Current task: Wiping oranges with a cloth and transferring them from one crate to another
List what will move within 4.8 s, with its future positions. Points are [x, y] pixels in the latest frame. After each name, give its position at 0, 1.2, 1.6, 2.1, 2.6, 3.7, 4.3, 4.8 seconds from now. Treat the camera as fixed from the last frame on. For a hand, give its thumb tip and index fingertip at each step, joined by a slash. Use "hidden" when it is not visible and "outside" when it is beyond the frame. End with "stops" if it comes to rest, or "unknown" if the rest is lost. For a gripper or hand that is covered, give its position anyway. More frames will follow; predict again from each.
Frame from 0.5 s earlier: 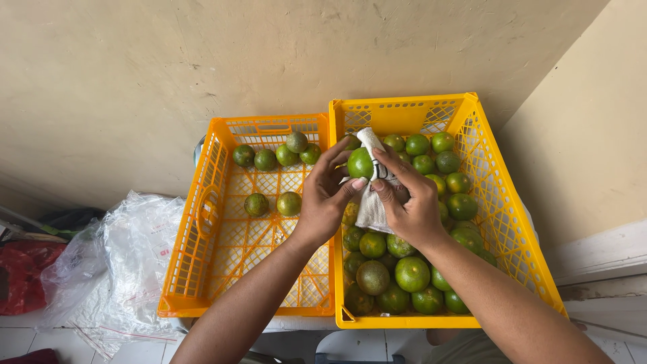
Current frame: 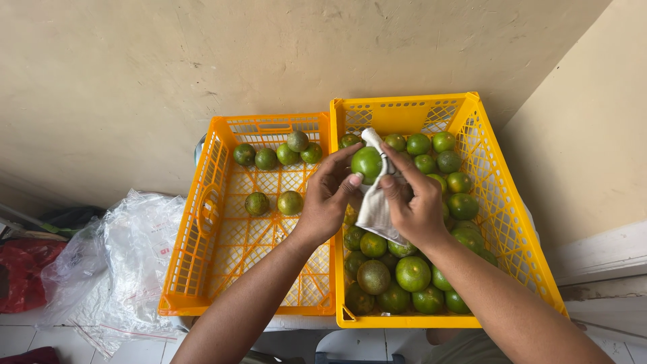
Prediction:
green orange: [366, 164] [363, 165] [376, 173] [368, 168] [362, 162] [364, 170] stops
white cloth with black print: [376, 195] [372, 194] [386, 199] [377, 198] [376, 182] [375, 203] stops
left hand: [360, 173]/[359, 141] [360, 174]/[359, 147] [374, 191]/[382, 160] [367, 183]/[364, 148] [361, 176]/[356, 143] [363, 179]/[363, 149] [353, 174]/[360, 148] [349, 170]/[362, 155]
right hand: [393, 171]/[382, 141] [380, 180]/[378, 145] [408, 168]/[383, 145] [385, 177]/[381, 143] [373, 180]/[374, 149] [380, 181]/[374, 147] [387, 175]/[379, 155] [383, 176]/[377, 155]

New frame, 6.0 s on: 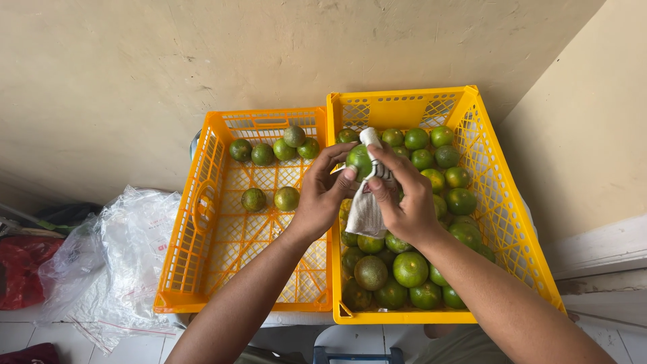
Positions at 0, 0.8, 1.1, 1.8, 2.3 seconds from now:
left hand: [352, 167]/[354, 143] [365, 183]/[361, 145] [351, 170]/[351, 155] [362, 177]/[365, 151] [367, 186]/[373, 160]
right hand: [377, 177]/[371, 144] [386, 172]/[371, 141] [369, 179]/[362, 150] [391, 167]/[370, 138] [386, 172]/[371, 146]

